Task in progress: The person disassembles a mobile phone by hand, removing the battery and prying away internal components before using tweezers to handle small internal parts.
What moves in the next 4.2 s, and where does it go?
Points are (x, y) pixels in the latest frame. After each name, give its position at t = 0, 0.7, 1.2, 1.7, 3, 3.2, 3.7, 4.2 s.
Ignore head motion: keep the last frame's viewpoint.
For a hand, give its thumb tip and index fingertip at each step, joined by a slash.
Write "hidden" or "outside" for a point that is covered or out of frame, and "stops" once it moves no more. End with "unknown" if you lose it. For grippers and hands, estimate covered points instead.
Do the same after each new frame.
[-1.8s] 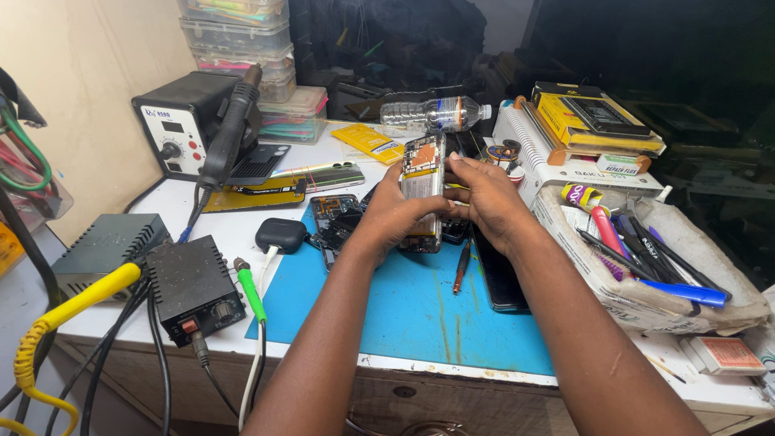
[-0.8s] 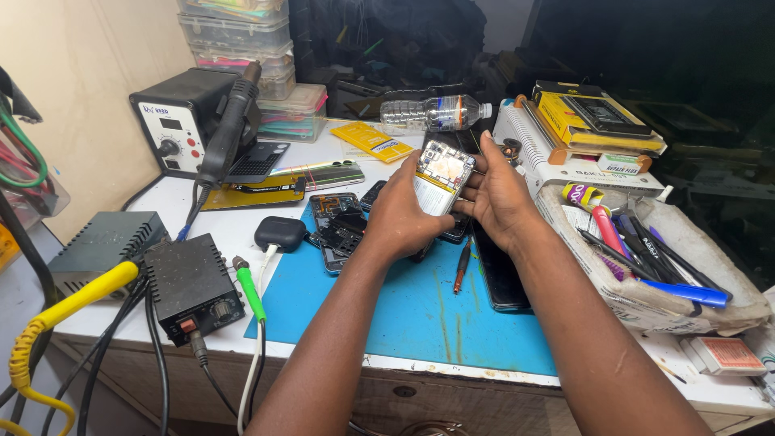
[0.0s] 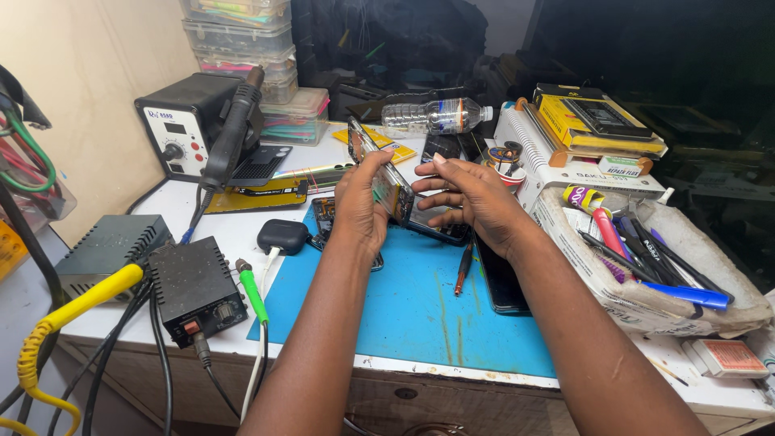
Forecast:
silver phone battery with yellow edges: (387, 191) (423, 201) (425, 206) (425, 206) (449, 183) (429, 194) (386, 209) (369, 241)
phone midframe with copper patch: (380, 173) (421, 189) (424, 191) (427, 189) (346, 174) (347, 174) (324, 164) (344, 155)
left hand: (386, 150)/(387, 146) (420, 184)/(405, 154) (427, 173)/(419, 150) (407, 149)/(450, 172) (295, 165)/(342, 139) (297, 163)/(347, 140) (264, 162)/(313, 124) (287, 139)/(337, 110)
right hand: (440, 157)/(417, 173) (440, 178)/(440, 167) (443, 176)/(446, 169) (445, 176)/(451, 171) (461, 179)/(469, 166) (439, 191)/(461, 172) (402, 205)/(402, 179) (380, 243)/(385, 222)

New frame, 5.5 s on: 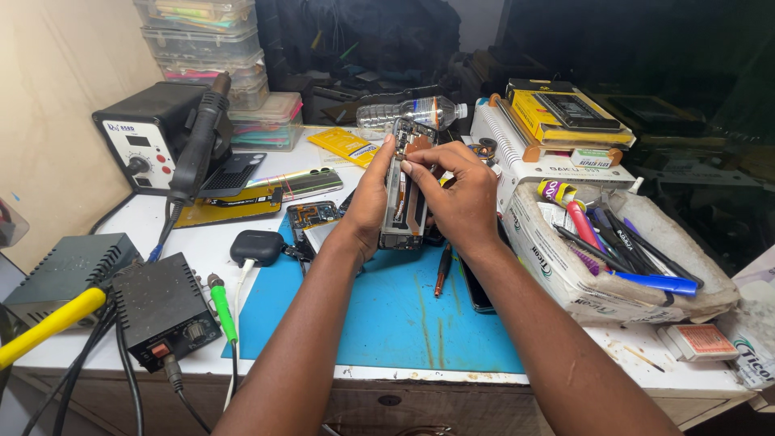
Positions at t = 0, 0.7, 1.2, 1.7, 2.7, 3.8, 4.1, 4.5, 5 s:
phone midframe with copper patch: (407, 185) (389, 180) (352, 170) (357, 169) (404, 120) (408, 124) (358, 205) (351, 247) (353, 253)
phone display panel with orange flex cable: hidden hidden hidden hidden (354, 172) (306, 169) (287, 159) (318, 148) (344, 153)
left hand: (390, 135)/(434, 159) (358, 135)/(411, 156) (302, 140)/(355, 138) (316, 137)/(363, 139) (318, 133)/(366, 153) (223, 157)/(306, 140) (195, 149)/(278, 114) (308, 111)/(331, 110) (346, 129)/(344, 121)
right hand: (408, 166)/(411, 156) (402, 162)/(411, 158) (366, 222)/(372, 191) (367, 226)/(376, 203) (417, 155)/(423, 140) (402, 172)/(424, 156) (354, 230)/(377, 208) (340, 273)/(358, 228) (401, 196)/(404, 188)

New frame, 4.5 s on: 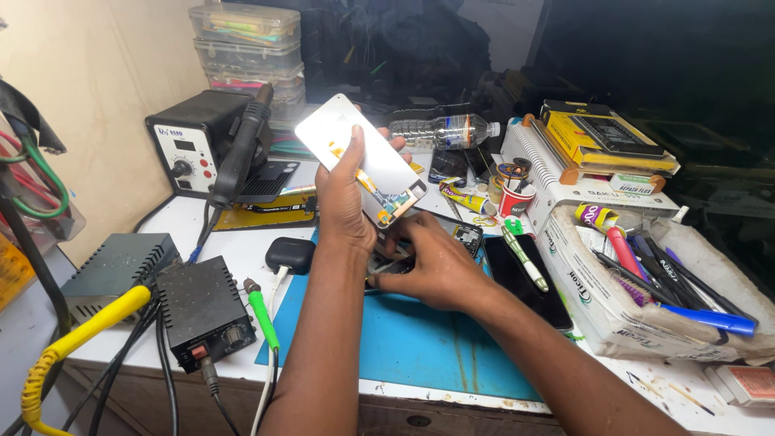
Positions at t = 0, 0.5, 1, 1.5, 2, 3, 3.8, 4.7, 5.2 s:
phone midframe with copper patch: (387, 260) (362, 221) stops
phone display panel with orange flex cable: (361, 161) (385, 167) (402, 180) (407, 183) (406, 183) (400, 184) (364, 178) (398, 226) (410, 233)
left hand: (356, 125)/(375, 124) (391, 144)/(387, 136) (412, 155)/(407, 151) (423, 163)/(414, 154) (423, 162)/(413, 155) (410, 158)/(407, 150) (341, 146)/(354, 140) (393, 218)/(394, 204) (426, 235)/(399, 208)
right hand: (375, 285)/(393, 242) (438, 212)/(439, 204) (439, 192)/(434, 186) (443, 197)/(441, 196) (447, 198)/(449, 197) (436, 198)/(431, 193) (496, 165)/(497, 189) (488, 201)/(489, 203) (536, 268)/(542, 255)

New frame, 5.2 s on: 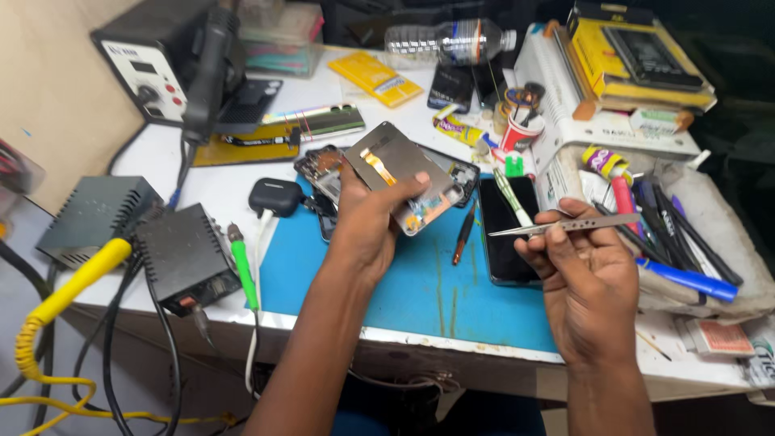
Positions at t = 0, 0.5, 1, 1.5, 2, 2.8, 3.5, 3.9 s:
metal tweezers: (567, 225) (563, 232) (539, 248) (533, 253) (535, 256) (537, 259) stops
left hand: (421, 180)/(388, 143) (425, 187)/(400, 148) (416, 181)/(385, 141) (418, 191)/(384, 154) (419, 194)/(385, 159) (417, 194)/(389, 166) stops
right hand: (561, 225)/(570, 208) (510, 222)/(543, 213) (499, 228)/(520, 227) (492, 234)/(513, 233) (494, 238)/(516, 235) stops

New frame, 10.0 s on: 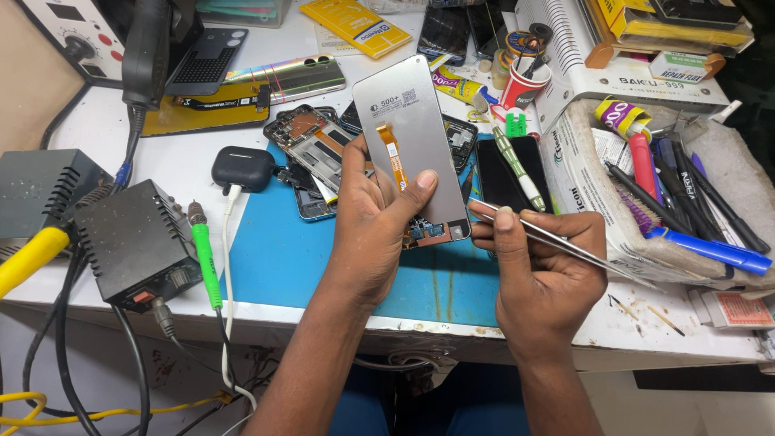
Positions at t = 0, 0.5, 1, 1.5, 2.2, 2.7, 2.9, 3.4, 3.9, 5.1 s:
left hand: (429, 174)/(391, 134) (430, 174)/(392, 134) (431, 174)/(390, 133) (431, 176)/(393, 135) (432, 175)/(391, 132) (432, 178)/(394, 135) (432, 176)/(391, 133) (434, 175)/(395, 131) (446, 188)/(407, 142) (447, 185)/(409, 144)

